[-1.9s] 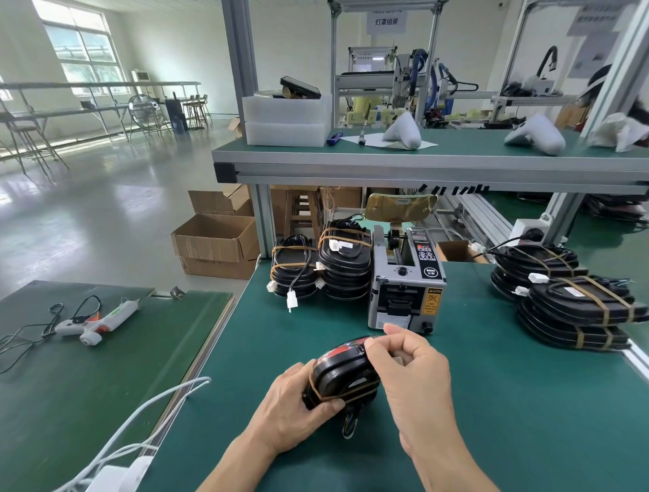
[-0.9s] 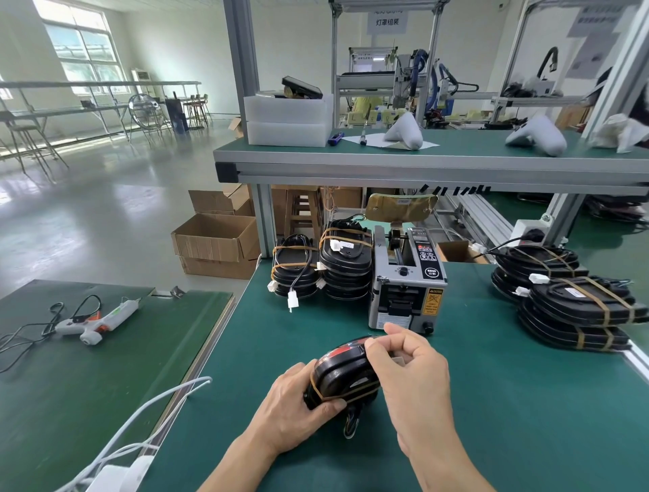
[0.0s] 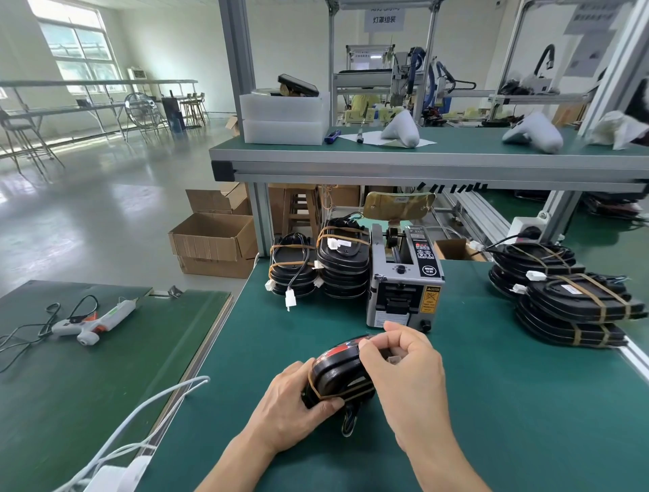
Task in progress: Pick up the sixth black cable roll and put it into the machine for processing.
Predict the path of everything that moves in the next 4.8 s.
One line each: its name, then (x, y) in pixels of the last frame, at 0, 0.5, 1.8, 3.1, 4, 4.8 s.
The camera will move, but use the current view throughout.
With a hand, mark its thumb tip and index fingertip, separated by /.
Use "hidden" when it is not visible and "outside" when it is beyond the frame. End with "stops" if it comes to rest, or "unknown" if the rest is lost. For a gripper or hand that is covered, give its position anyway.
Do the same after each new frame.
black rubber-banded cable roll with red edge: (345, 374) (347, 374) (335, 360) (370, 383) (369, 383) (359, 386)
left hand: (342, 397)/(336, 368) (342, 397)/(339, 368) (338, 384)/(335, 356) (341, 404)/(334, 375) (344, 406)/(335, 377) (353, 417)/(334, 381)
right hand: (361, 345)/(364, 343) (359, 342)/(367, 329) (341, 333)/(342, 328) (408, 300)/(404, 296) (402, 295)/(411, 303) (365, 375)/(364, 377)

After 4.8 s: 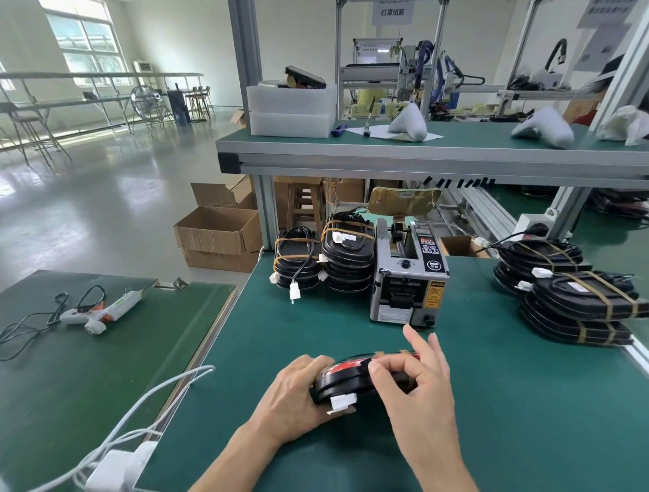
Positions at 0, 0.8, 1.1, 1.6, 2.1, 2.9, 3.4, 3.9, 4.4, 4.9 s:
black rubber-banded cable roll with red edge: (362, 377) (361, 376) (362, 376) (361, 376) (360, 377) (358, 379) (358, 378) (359, 379) (376, 376) (375, 376)
right hand: (369, 366)/(367, 369) (365, 371)/(365, 383) (363, 370)/(364, 381) (361, 370)/(364, 384) (359, 368)/(365, 384) (363, 369)/(382, 365) (367, 366)/(383, 363) (380, 367)/(384, 364) (419, 302)/(411, 311) (410, 298)/(406, 293)

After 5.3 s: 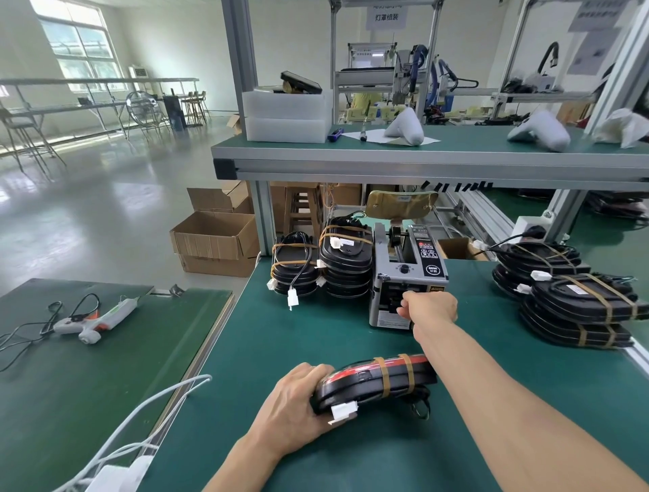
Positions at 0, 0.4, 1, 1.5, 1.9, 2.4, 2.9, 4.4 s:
right hand: (406, 297)/(412, 298) (405, 293)/(413, 298) (435, 328)/(435, 334) (434, 364)/(431, 362) (432, 365)/(432, 364) (431, 360)/(431, 360) (429, 355)/(432, 368) (426, 352)/(420, 349)

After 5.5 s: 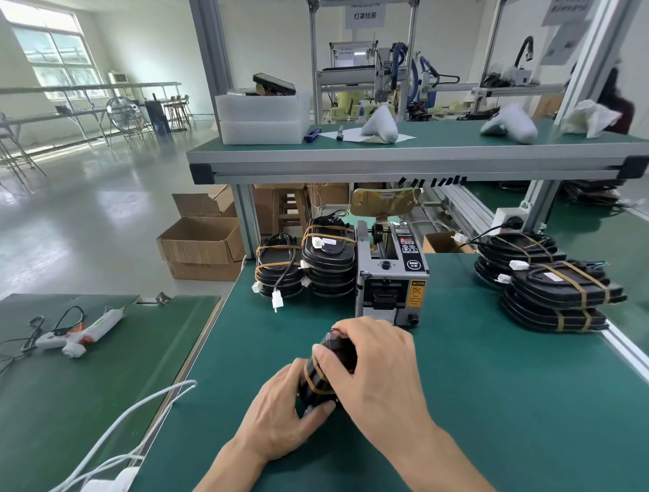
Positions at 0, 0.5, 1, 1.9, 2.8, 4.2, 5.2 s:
black rubber-banded cable roll with red edge: (331, 370) (356, 372) stops
left hand: (330, 402)/(320, 381) (331, 405)/(317, 391) (331, 405)/(314, 393) (333, 405)/(311, 393) (332, 404)/(310, 394) (332, 404)/(311, 394) (332, 404)/(317, 392)
right hand: (318, 349)/(332, 345) (403, 303)/(394, 300) (393, 293)/(385, 296) (390, 291)/(389, 293) (383, 353)/(384, 355) (377, 348)/(380, 357) (388, 346)/(399, 327)

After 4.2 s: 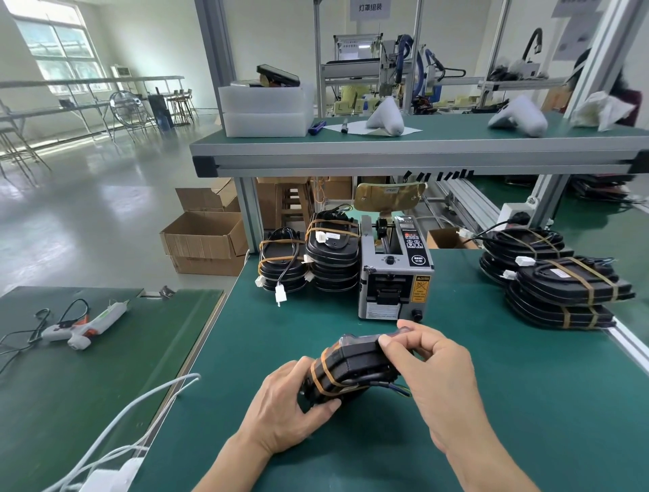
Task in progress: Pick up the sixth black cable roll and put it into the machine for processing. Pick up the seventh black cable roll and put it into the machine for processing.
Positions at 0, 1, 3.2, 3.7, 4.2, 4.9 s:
black rubber-banded cable roll with red edge: (356, 367) (359, 366) (283, 235) stops
left hand: (335, 398)/(314, 388) (335, 398)/(321, 386) (270, 232)/(270, 247) (251, 225)/(269, 249) (243, 252)/(253, 256) (328, 381)/(314, 399)
right hand: (381, 343)/(384, 351) (392, 341)/(404, 322) (344, 389)/(345, 378) unknown

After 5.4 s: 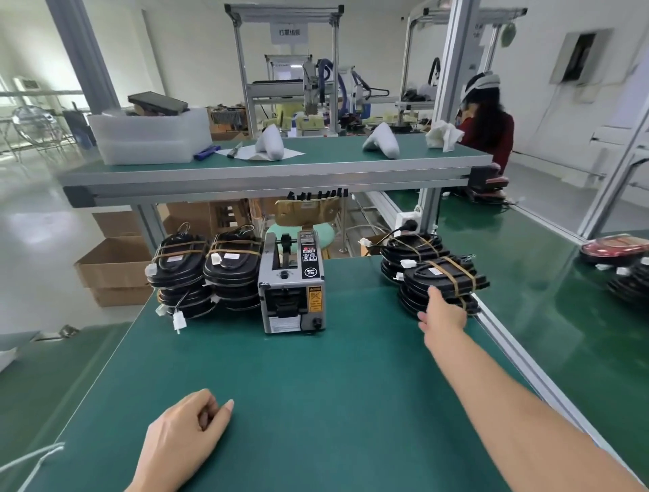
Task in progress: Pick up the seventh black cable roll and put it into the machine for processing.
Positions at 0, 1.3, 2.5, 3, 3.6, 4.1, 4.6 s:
black rubber-banded cable roll with red edge: (444, 277) (387, 296) (268, 387) stops
left hand: (229, 406)/(204, 424) (233, 413)/(207, 428) (222, 415)/(224, 391) (229, 424)/(228, 405) (227, 424)/(228, 407) (228, 422)/(222, 413) (229, 419)/(222, 413)
right hand: (430, 290)/(435, 305) (387, 317)/(387, 316) (282, 387)/(271, 360) (286, 390)/(270, 357) (294, 307)/(286, 305) (294, 300)/(298, 303) (292, 296)/(299, 304)

